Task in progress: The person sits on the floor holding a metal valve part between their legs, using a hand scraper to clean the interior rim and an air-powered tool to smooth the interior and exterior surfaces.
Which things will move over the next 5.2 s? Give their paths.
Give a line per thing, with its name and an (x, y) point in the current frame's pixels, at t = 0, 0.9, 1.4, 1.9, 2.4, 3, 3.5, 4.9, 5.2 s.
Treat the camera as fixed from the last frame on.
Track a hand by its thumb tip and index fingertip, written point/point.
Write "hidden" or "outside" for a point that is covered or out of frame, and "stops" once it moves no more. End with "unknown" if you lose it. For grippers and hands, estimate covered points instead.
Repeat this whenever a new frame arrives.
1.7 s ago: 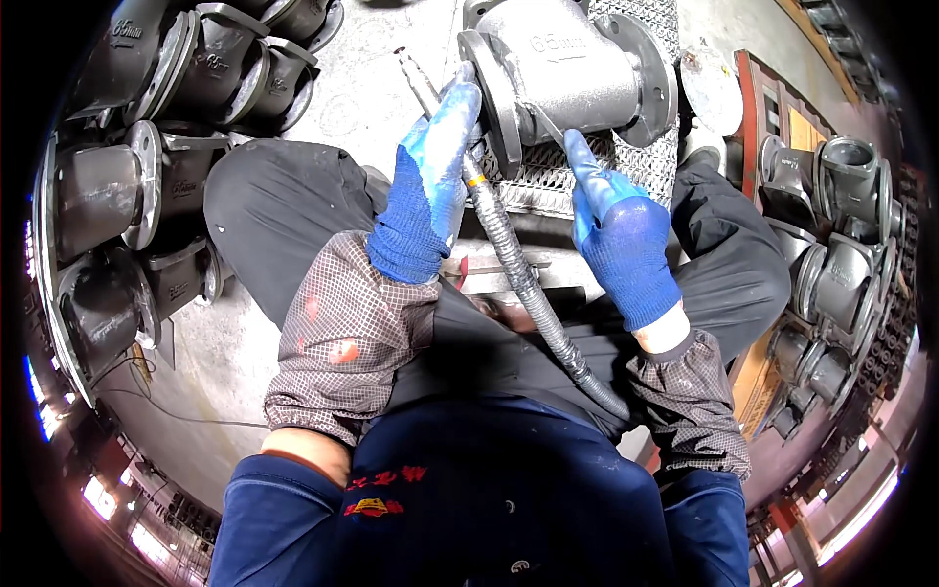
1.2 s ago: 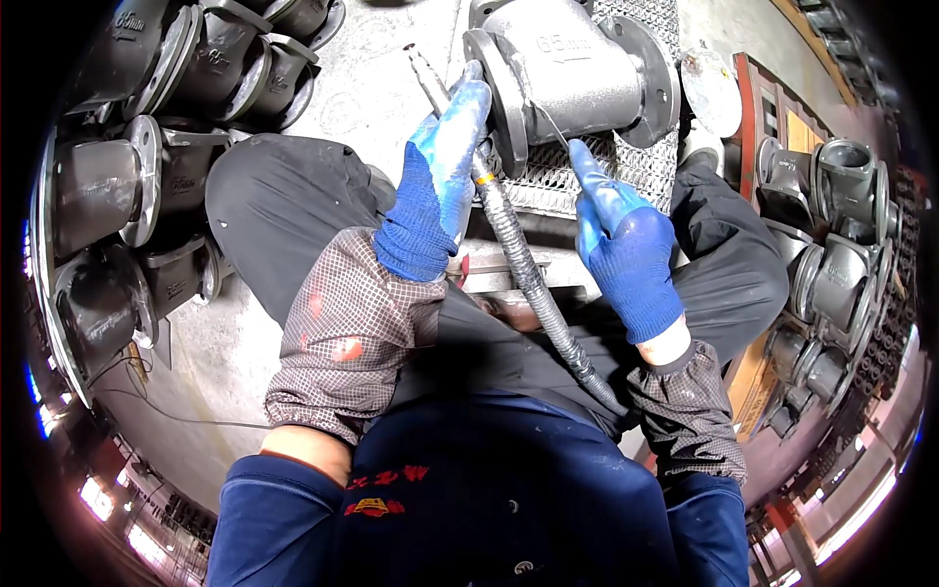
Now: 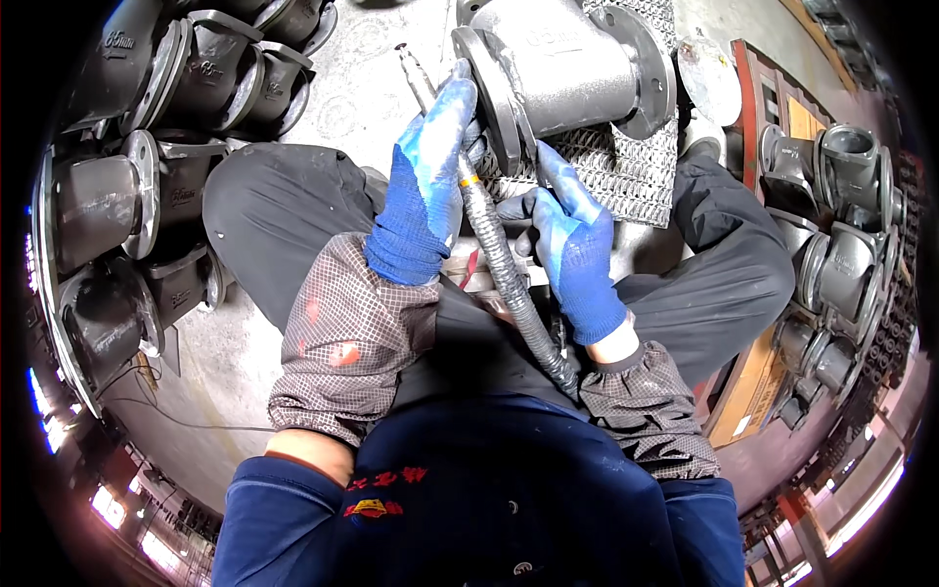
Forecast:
gray flanged metal valve body: (560, 70) (561, 71) (560, 68) (564, 68) (569, 68) (568, 83) (568, 83) (546, 72) (556, 111)
air grinder with ribbed hose: (468, 179) (452, 194) (450, 196) (469, 194) (707, 119) (719, 122) (696, 92) (638, 156) (670, 130)
thin flat metal scraper: (534, 156) (528, 145) (524, 133) (565, 129) (761, 119) (765, 103) (734, 70) (676, 79) (696, 71)
left hand: (452, 96)/(469, 74) (433, 96)/(462, 74) (427, 99)/(464, 80) (453, 94)/(479, 72) (531, 119)/(489, 87) (464, 19)/(410, 29) (538, 162)/(534, 162) (435, 27)/(459, 24) (448, 13)/(480, 14)
right hand: (540, 194)/(543, 145) (534, 192)/(542, 145) (534, 187)/(534, 138) (569, 169)/(562, 139) (715, 114)/(687, 92) (725, 108)/(703, 81) (696, 66)/(686, 58) (638, 84)/(619, 83) (656, 87)/(629, 75)

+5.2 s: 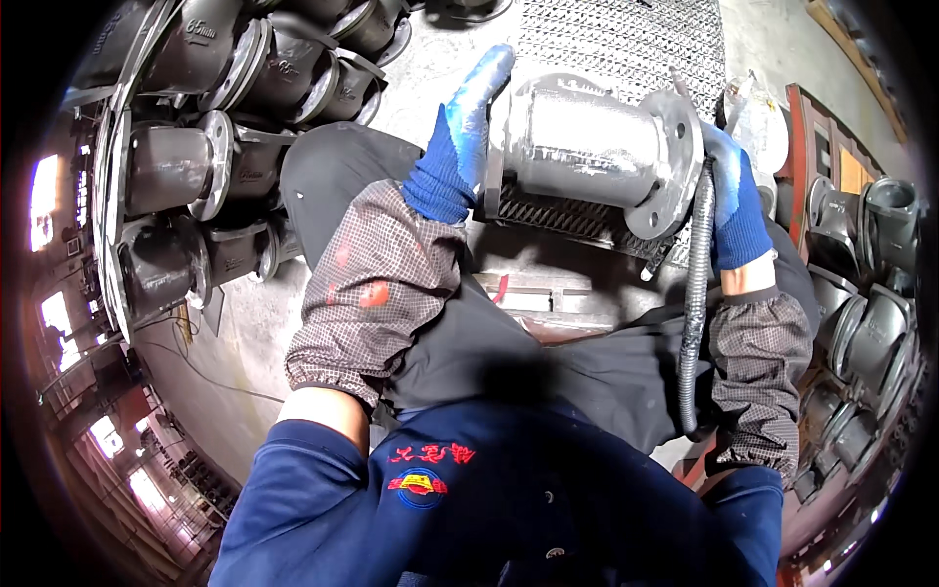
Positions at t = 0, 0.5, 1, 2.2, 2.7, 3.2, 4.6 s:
gray flanged metal valve body: (587, 147) (592, 158) (607, 156) (587, 159) (586, 148) (560, 90) (619, 99)
air grinder with ribbed hose: (706, 173) (735, 174) (548, 234) (701, 199) (702, 188) (671, 121) (774, 193)
thin flat metal scraper: (734, 114) (764, 137) (601, 213) (734, 173) (736, 136) (708, 85) (823, 192)
left hand: (494, 51)/(527, 51) (499, 67)/(550, 79) (507, 71)/(543, 74) (484, 119)/(512, 111) (512, 82)/(501, 30) (464, 10)/(486, 11) (596, 19)/outside
right hand: (694, 129)/(670, 117) (739, 137)/(734, 121) (542, 228)/(529, 224) (699, 170)/(703, 154) (703, 136)/(679, 122) (672, 81)/(658, 83) (794, 176)/(765, 154)

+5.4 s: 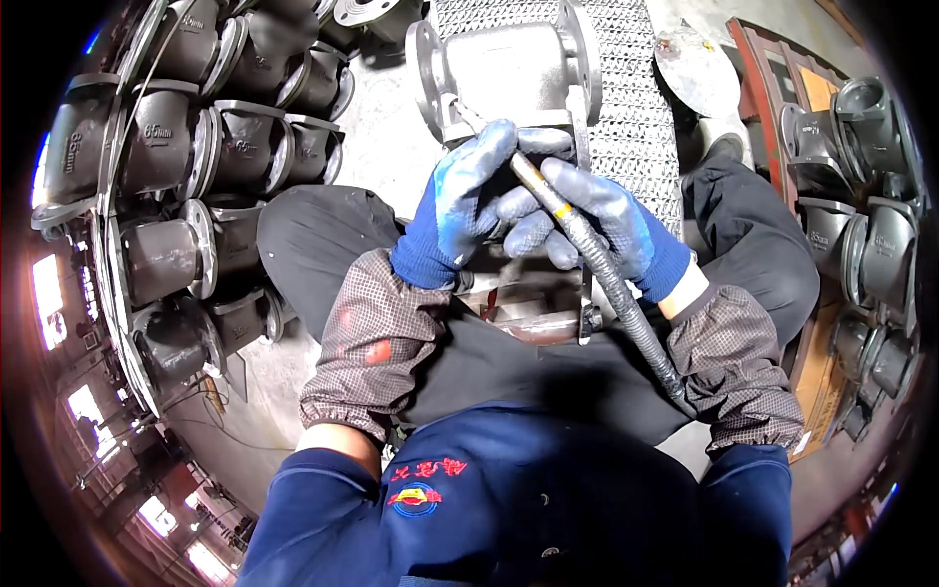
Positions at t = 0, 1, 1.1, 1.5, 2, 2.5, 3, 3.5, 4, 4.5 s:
air grinder with ribbed hose: (562, 213) (538, 274) (542, 285) (621, 332) (617, 326) (615, 302) (615, 304) (604, 297) (588, 310) (588, 310)
thin flat metal scraper: (581, 154) (601, 203) (603, 207) (609, 226) (603, 130) (575, 112) (574, 108) (571, 104) (664, 32) (693, 12)
left hand: (497, 126)/(552, 142) (467, 195)/(514, 200) (509, 231)/(535, 264) (615, 303)/(616, 289) (619, 292)/(621, 285) (600, 274)/(608, 273) (599, 277)/(608, 273) (592, 263)/(601, 257) (565, 144)/(562, 93) (444, 35)/(460, 41)
right hand: (557, 173)/(510, 195) (544, 304)/(543, 304) (565, 244)/(552, 265) (592, 151)/(548, 200) (616, 177)/(610, 129) (614, 161)/(595, 114) (628, 160)/(588, 112) (622, 145)/(590, 110) (683, 71)/(665, 44) (693, 34)/(663, 24)

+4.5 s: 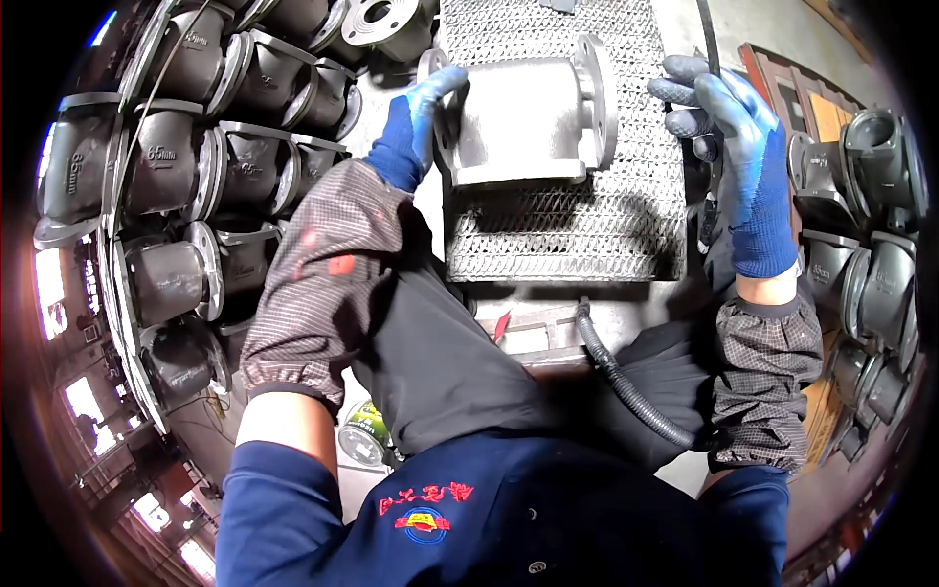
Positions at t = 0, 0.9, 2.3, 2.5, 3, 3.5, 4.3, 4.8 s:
gray flanged metal valve body: (518, 117) (584, 238) (528, 182) (534, 167) (559, 149) (583, 153) (540, 180) (528, 198)
air grinder with ribbed hose: (590, 332) (590, 332) (590, 332) (590, 332) (590, 332) (590, 332) (590, 332) (572, 327)
thin flat metal scraper: (712, 56) (706, 138) hidden (666, 138) (710, 140) (730, 139) (597, 319) (620, 315)
left hand: (451, 65)/(468, 70) (516, 169)/(524, 123) (532, 151)/(524, 149) (398, 124)/(428, 127) (460, 123)/(490, 109) (485, 120)/(502, 102) (453, 155)/(450, 107) (509, 186)/(521, 148)
right hand: (710, 81)/(679, 67) (662, 165)/(638, 140) (626, 178)/(629, 129) (633, 162)/(644, 122) (671, 149)/(670, 124) (689, 158)/(676, 138) (602, 321)/(619, 319) (600, 341)/(586, 321)

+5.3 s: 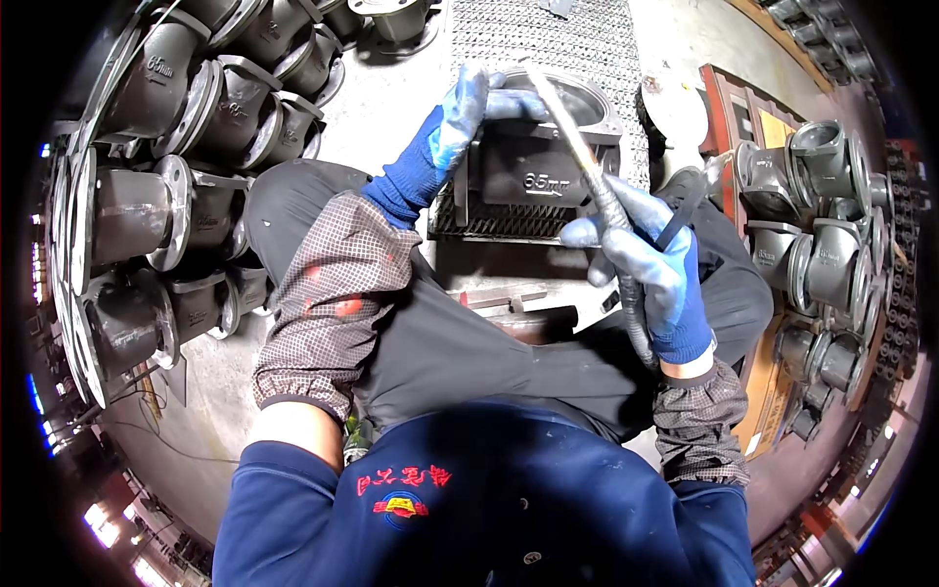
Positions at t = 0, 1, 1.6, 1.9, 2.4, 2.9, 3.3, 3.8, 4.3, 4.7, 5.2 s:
gray flanged metal valve body: (534, 150) (536, 144) (534, 173) (538, 166) (542, 167) stops
air grinder with ribbed hose: (599, 183) (654, 132) (599, 110) (575, 94) (547, 111) (576, 81) (574, 82) (557, 99) (552, 104) (552, 102) (652, 107)
thin flat metal scraper: (678, 220) (672, 96) (548, 91) (534, 80) (510, 113) (537, 74) (534, 73) (525, 91) (523, 107) (528, 104) (701, 87)
left hand: (480, 74)/(531, 94) (466, 129)/(439, 110) (457, 191)/(423, 148) (454, 172)/(425, 128) (452, 170)/(442, 132) (464, 175)/(438, 136) (460, 178)/(459, 157) (462, 182)/(454, 154) (469, 181)/(439, 144) (467, 178)/(438, 142) (480, 192)/(447, 137)
right hand: (611, 238)/(594, 185) (654, 123)/(621, 117) (600, 104)/(565, 96) (588, 94)/(551, 92) (594, 58)/(553, 73) (598, 72)/(561, 67) (576, 82)/(561, 78) (565, 109)/(565, 111) (599, 67)/(561, 71) (657, 37)/(590, 58) (656, 110)/(644, 104)

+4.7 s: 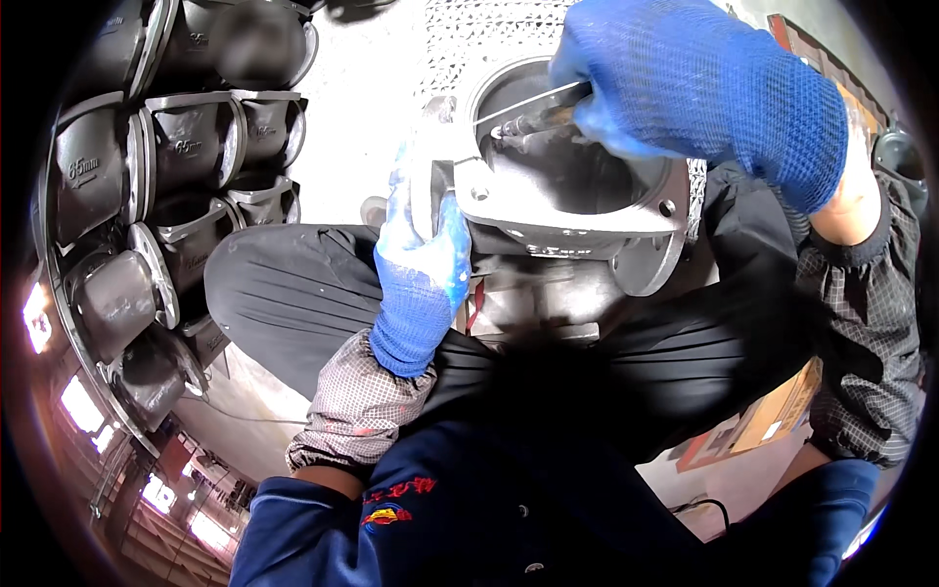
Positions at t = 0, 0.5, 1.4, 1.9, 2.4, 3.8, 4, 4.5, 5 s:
gray flanged metal valve body: (563, 173) (562, 178) (456, 208) (452, 161) (435, 155) (451, 140) (452, 139) (435, 151) (432, 168)
air grinder with ribbed hose: (565, 116) (744, 142) (628, 203) (610, 199) (634, 199) (304, 240) (306, 239) (305, 249) (339, 223)
thin flat metal scraper: (531, 100) (818, 110) (686, 164) (673, 157) (820, 160) (760, 160) (757, 156) (739, 137) (536, 112)
left hand: (455, 203)/(412, 152) (470, 227)/(420, 150) (444, 248)/(380, 132) (361, 145)/(337, 57) (301, 138)/(311, 75) (237, 161)/(292, 101) (237, 157)/(291, 101) (238, 206)/(266, 115) (277, 152)/(315, 89)
right hand: (753, 0)/(636, 21) (742, 129)/(721, 104) (633, 185)/(622, 164) (636, 219)/(613, 189) (674, 212)/(605, 114) (761, 173)/(758, 155) (757, 169)/(756, 150) (744, 148)/(734, 131) (615, 119)/(568, 100)

